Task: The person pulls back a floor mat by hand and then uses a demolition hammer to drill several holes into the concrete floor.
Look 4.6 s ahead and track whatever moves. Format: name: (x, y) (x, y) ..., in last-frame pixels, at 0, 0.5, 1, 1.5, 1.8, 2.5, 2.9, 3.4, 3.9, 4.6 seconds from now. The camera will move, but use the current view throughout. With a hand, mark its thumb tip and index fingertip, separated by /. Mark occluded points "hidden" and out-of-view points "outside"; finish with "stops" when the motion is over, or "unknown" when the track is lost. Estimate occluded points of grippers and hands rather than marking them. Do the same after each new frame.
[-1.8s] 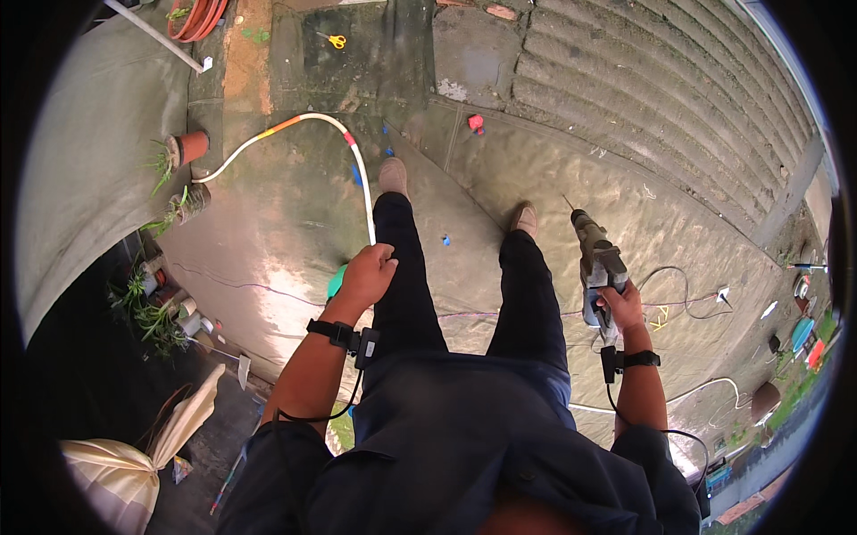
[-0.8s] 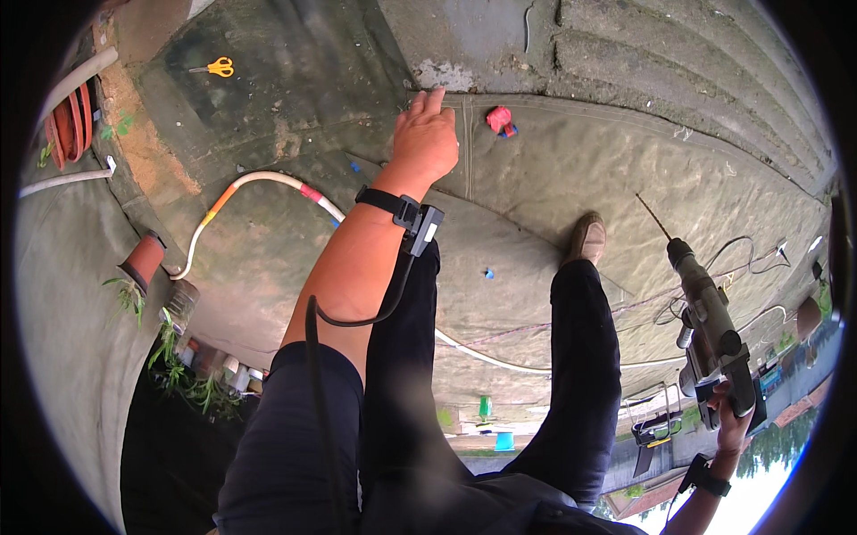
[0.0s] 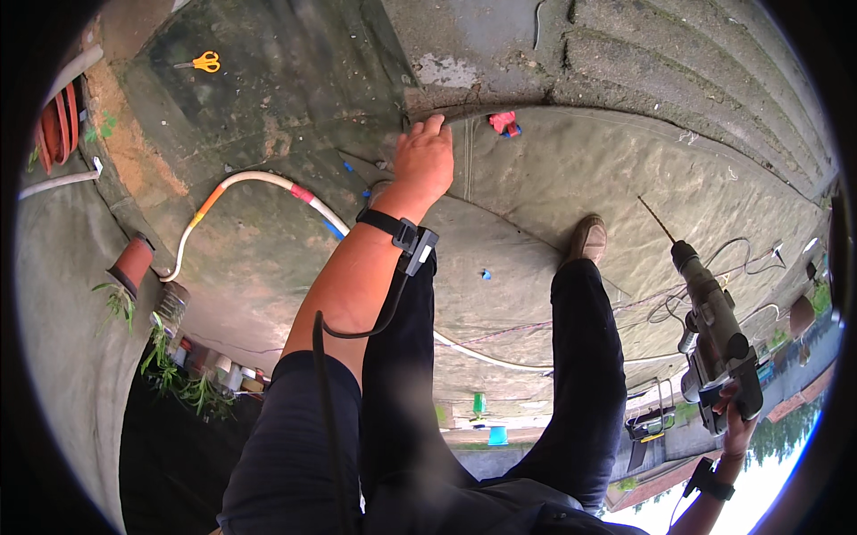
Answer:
left hand: (444, 154)/(447, 132) (445, 168)/(446, 158) (418, 85)/(404, 91) (388, 94)/(378, 98) (358, 104)/(348, 110) (429, 168)/(422, 176) (454, 176)/(447, 179) (440, 169)/(434, 173) (441, 161)/(441, 166) (402, 107)/(406, 106)

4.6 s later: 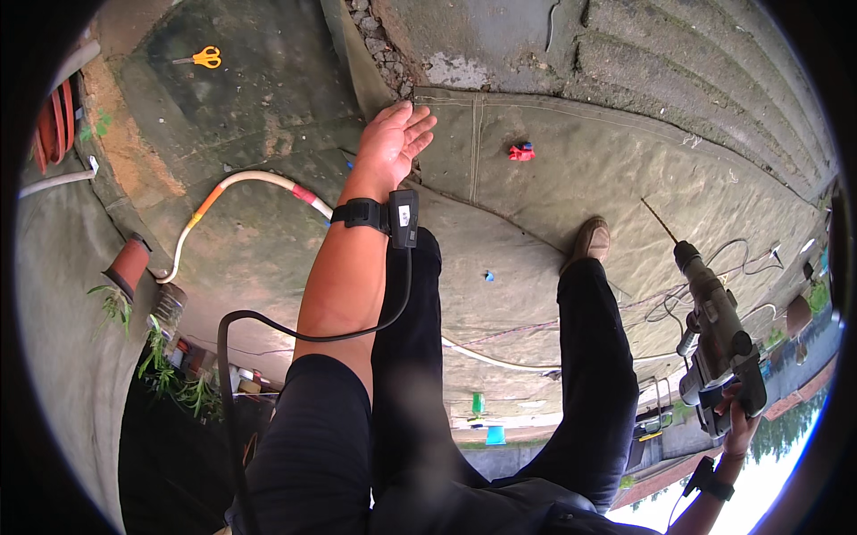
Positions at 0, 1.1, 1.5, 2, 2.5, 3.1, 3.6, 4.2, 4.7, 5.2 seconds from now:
left hand: (408, 107)/(412, 106) (455, 122)/(439, 95) (450, 117)/(440, 89) (440, 116)/(438, 115) (464, 198)/(461, 187) (454, 173)/(448, 164) (447, 150)/(438, 135) (448, 125)/(450, 109) (447, 117)/(442, 94) (439, 113)/(429, 95)

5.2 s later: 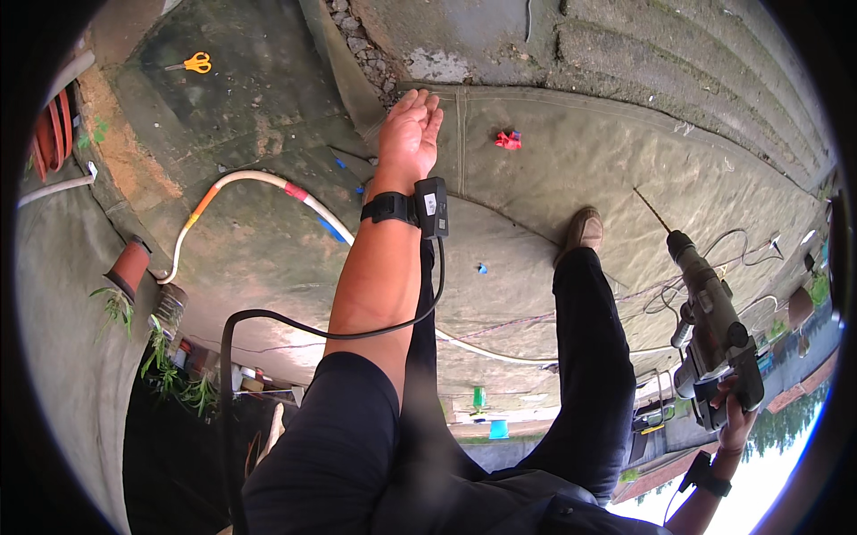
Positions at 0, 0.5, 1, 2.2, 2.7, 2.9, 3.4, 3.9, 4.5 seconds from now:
blue and gray demolition hammer: (714, 326) (714, 325) (711, 325) (539, 401) (480, 349) (472, 336) (465, 331) (451, 355) (406, 351)
khaki canvas floor mat: (601, 174) (601, 174) (600, 173) (678, 220) stops
left hand: (424, 108)/(414, 90) (417, 103)/(412, 89) (416, 101)/(417, 90) (518, 445)/(528, 405) (452, 377)/(472, 342) (444, 363)/(466, 332) (440, 363)/(459, 332) (412, 434)/(437, 390) (439, 436)/(419, 401)
right hand: (733, 396)/(732, 383) (732, 398)/(733, 383) (730, 399)/(731, 385) (549, 488)/(570, 458) (483, 434)/(505, 394) (470, 429)/(500, 378) (461, 429)/(492, 381) (423, 448)/(471, 386) (373, 449)/(410, 371)

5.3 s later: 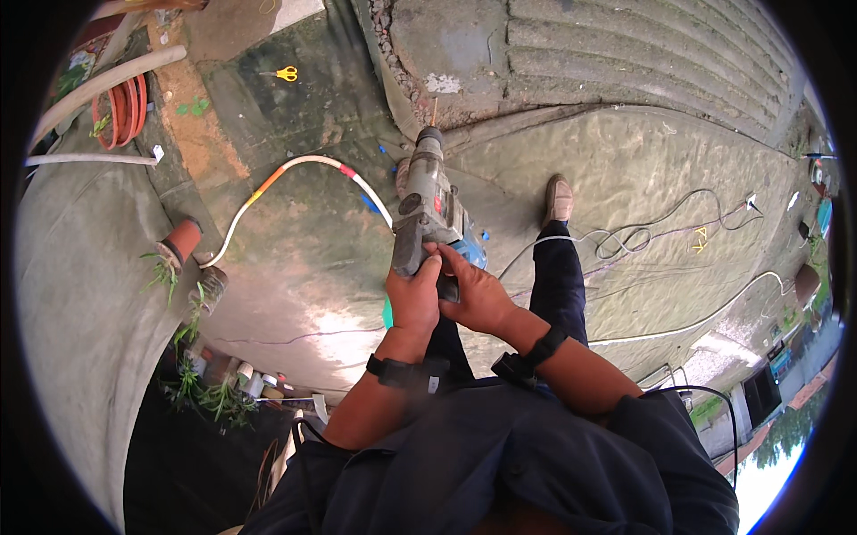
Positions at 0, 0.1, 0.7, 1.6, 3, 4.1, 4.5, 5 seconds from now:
blue and gray demolition hammer: (430, 205) (432, 205) (433, 206) (435, 205) (428, 191) stops
left hand: (435, 257)/(427, 241) (435, 255)/(429, 242) (440, 259)/(433, 246) (444, 260)/(436, 245) (430, 230)/(423, 213) (429, 232)/(422, 216) stops
right hand: (442, 303)/(444, 246) (442, 303)/(444, 246) (442, 305)/(445, 247) (445, 305)/(446, 247) (431, 291)/(441, 228) (438, 288)/(447, 224) (441, 286)/(448, 223) (447, 284)/(452, 222)

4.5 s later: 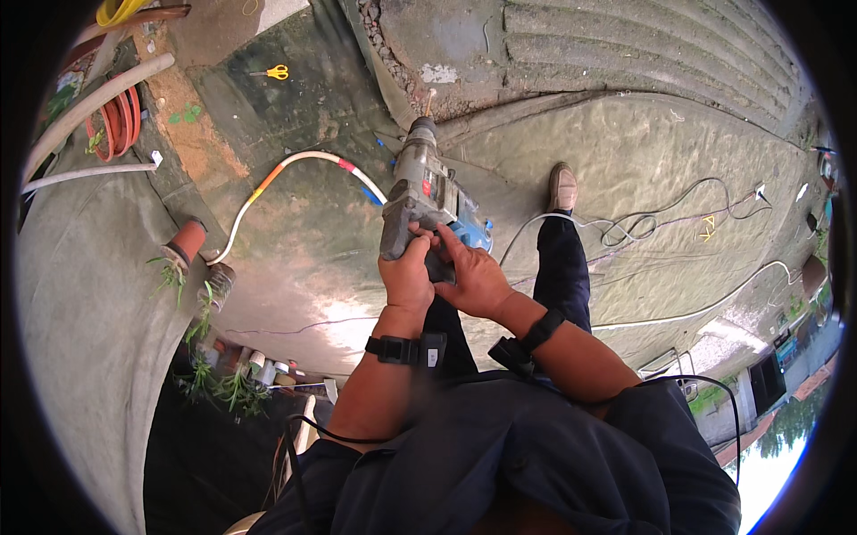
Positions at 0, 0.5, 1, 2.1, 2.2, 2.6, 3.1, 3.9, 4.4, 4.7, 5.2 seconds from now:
blue and gray demolition hammer: (424, 191) (428, 189) (432, 187) (435, 175) (437, 174) (436, 172) (435, 169) (437, 167) stops
left hand: (424, 236)/(416, 224) (427, 234)/(418, 223) (432, 231)/(424, 218) (438, 216)/(429, 207) (440, 215)/(432, 206) (440, 211)/(430, 200) (440, 208)/(431, 201) (438, 205)/(431, 196) stops
right hand: (439, 287)/(444, 225) (445, 285)/(448, 223) (451, 281)/(452, 216) (455, 263)/(455, 205) (454, 260)/(455, 202) (456, 256)/(456, 198) (456, 255)/(456, 195) unknown

